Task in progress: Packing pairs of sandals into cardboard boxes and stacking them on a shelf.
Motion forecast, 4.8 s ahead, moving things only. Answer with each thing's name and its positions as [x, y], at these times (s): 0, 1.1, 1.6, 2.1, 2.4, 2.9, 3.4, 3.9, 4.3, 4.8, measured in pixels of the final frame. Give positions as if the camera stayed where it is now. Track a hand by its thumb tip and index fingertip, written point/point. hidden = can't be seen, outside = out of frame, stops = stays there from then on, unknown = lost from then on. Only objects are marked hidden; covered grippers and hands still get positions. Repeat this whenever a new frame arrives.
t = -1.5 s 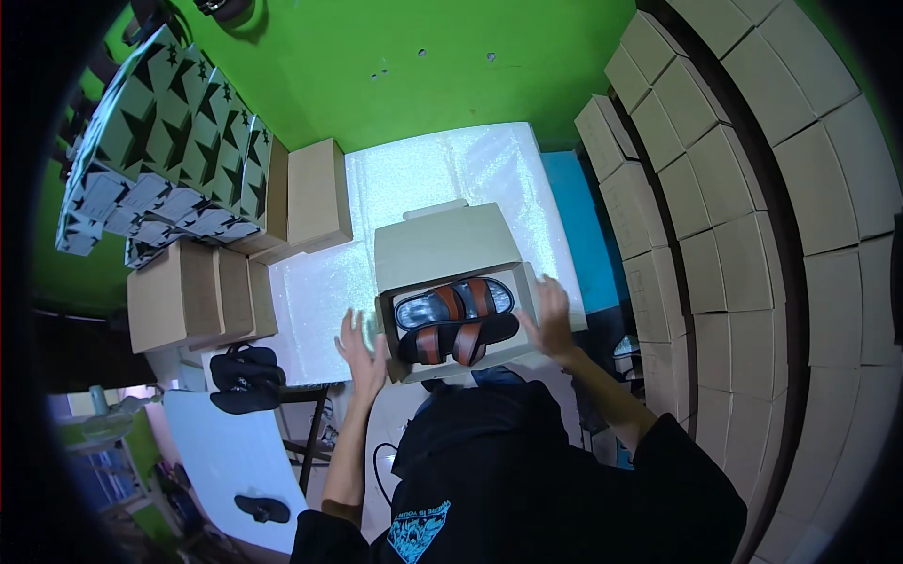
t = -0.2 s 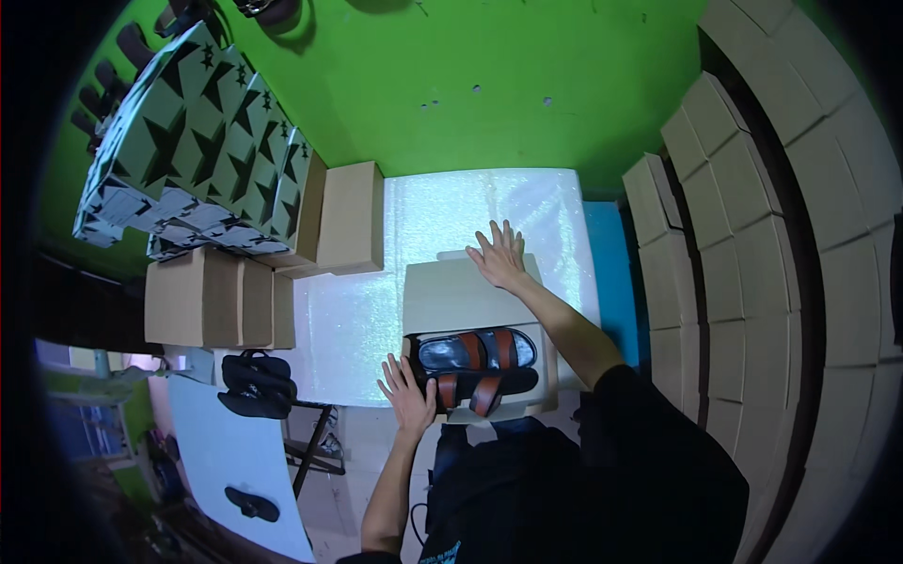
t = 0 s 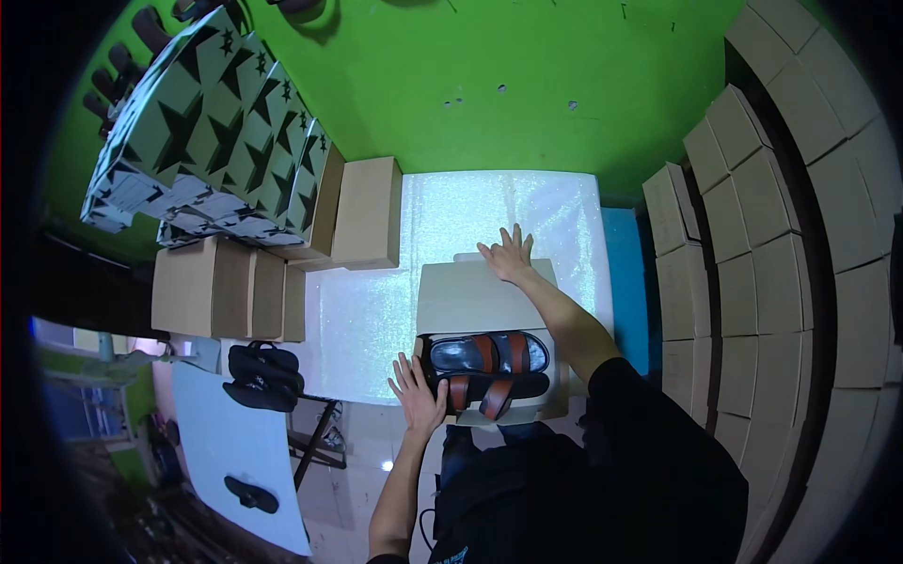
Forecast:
brown cardboard shoe box: [487, 347] [491, 372] [492, 369] [491, 366] [492, 364] [490, 363] [483, 365] [499, 410] [523, 508] outside
left hand: [445, 383]/[411, 356] [413, 392]/[391, 361] [469, 419]/[474, 392] [459, 415]/[466, 394] [456, 419]/[467, 409] [458, 415]/[458, 411] [437, 407]/[434, 406] [425, 446]/[426, 447] [447, 529]/[451, 532] outside
right hand: [478, 246]/[492, 247] [501, 411]/[508, 409] [496, 418]/[501, 408] [507, 415]/[506, 404] [525, 414]/[533, 402] [525, 409]/[534, 405] [514, 412]/[520, 410] [516, 464]/[526, 466] [529, 538]/[536, 537] outside

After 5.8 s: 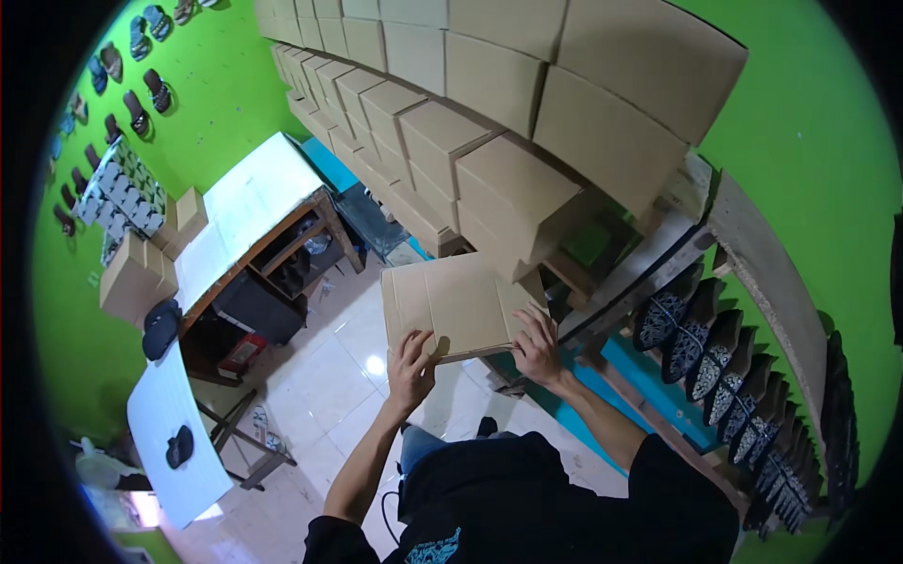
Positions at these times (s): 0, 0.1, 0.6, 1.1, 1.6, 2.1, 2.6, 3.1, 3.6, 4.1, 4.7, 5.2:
brown cardboard shoe box: [460, 306] [464, 302] [464, 284] [470, 280] [474, 274] [476, 276] [476, 273] [476, 273] [476, 273] hidden hidden hidden
left hand: [431, 359]/[431, 356] [438, 353]/[439, 351] [477, 331]/[476, 328] [465, 333]/[461, 306] [481, 318]/[474, 285] [483, 313]/[475, 279] [462, 333]/[451, 296] [302, 394]/[271, 373] [202, 339]/[180, 325] [138, 315]/[122, 302] [124, 306]/[116, 290] [120, 307]/[112, 288]
right hand: [518, 344]/[521, 344] [521, 338]/[525, 337] [490, 346]/[499, 317] [485, 331]/[489, 308] [497, 320]/[499, 301] [500, 314]/[503, 295] [486, 333]/[487, 315] [327, 356]/[321, 339] [223, 300]/[216, 286] [155, 271]/[149, 259] [136, 277]/[128, 263] [137, 275]/[126, 265]

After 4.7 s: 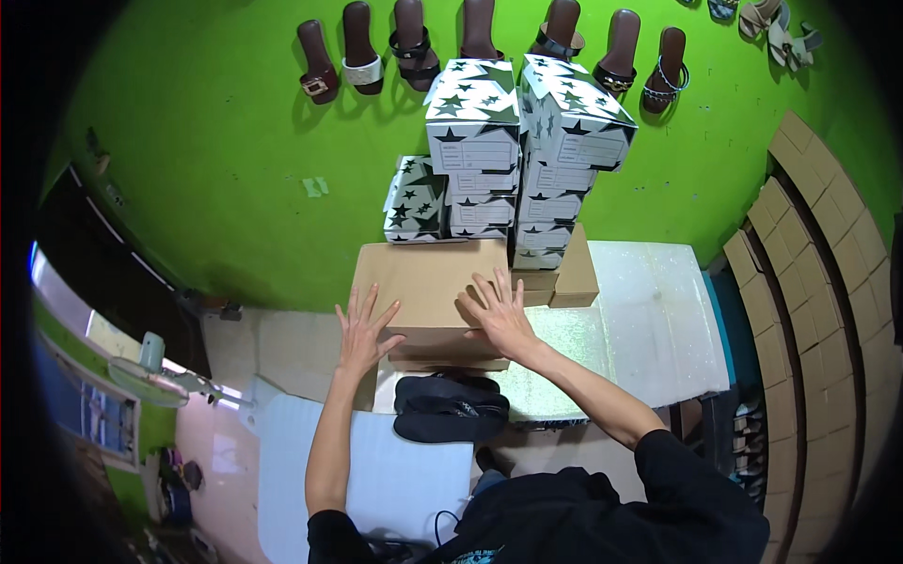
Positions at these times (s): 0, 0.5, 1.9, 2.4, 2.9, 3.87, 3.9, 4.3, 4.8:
brown cardboard shoe box: [430, 293] [445, 297] [646, 358] [649, 350] [646, 351] [647, 344] [647, 344] [656, 333] [663, 330]
left hand: [400, 341]/[398, 303] [407, 361]/[409, 321] [641, 401]/[640, 369] [612, 354]/[605, 323] [648, 417]/[646, 373] [645, 385]/[646, 361] [645, 383]/[645, 362] [643, 354]/[644, 345] [648, 320]/[645, 311]
right hand: [471, 332]/[466, 297] [493, 352]/[480, 319] [639, 329]/[636, 324] [667, 326]/[666, 322] [663, 315]/[657, 310] [668, 390]/[662, 383] [670, 389]/[665, 382] [687, 350]/[684, 338] [689, 313]/[691, 307]

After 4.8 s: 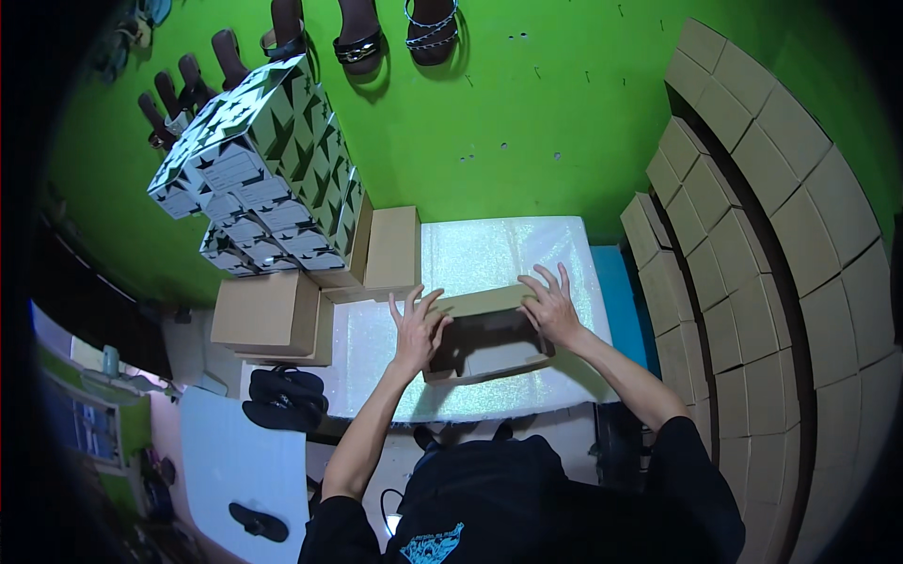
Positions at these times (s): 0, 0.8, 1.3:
brown cardboard shoe box: [483, 331] [476, 313] [495, 349]
left hand: [448, 321]/[445, 310] [430, 363]/[415, 353] [426, 395]/[421, 394]
right hand: [522, 311]/[525, 304] [547, 332]/[554, 324] [569, 375]/[574, 380]

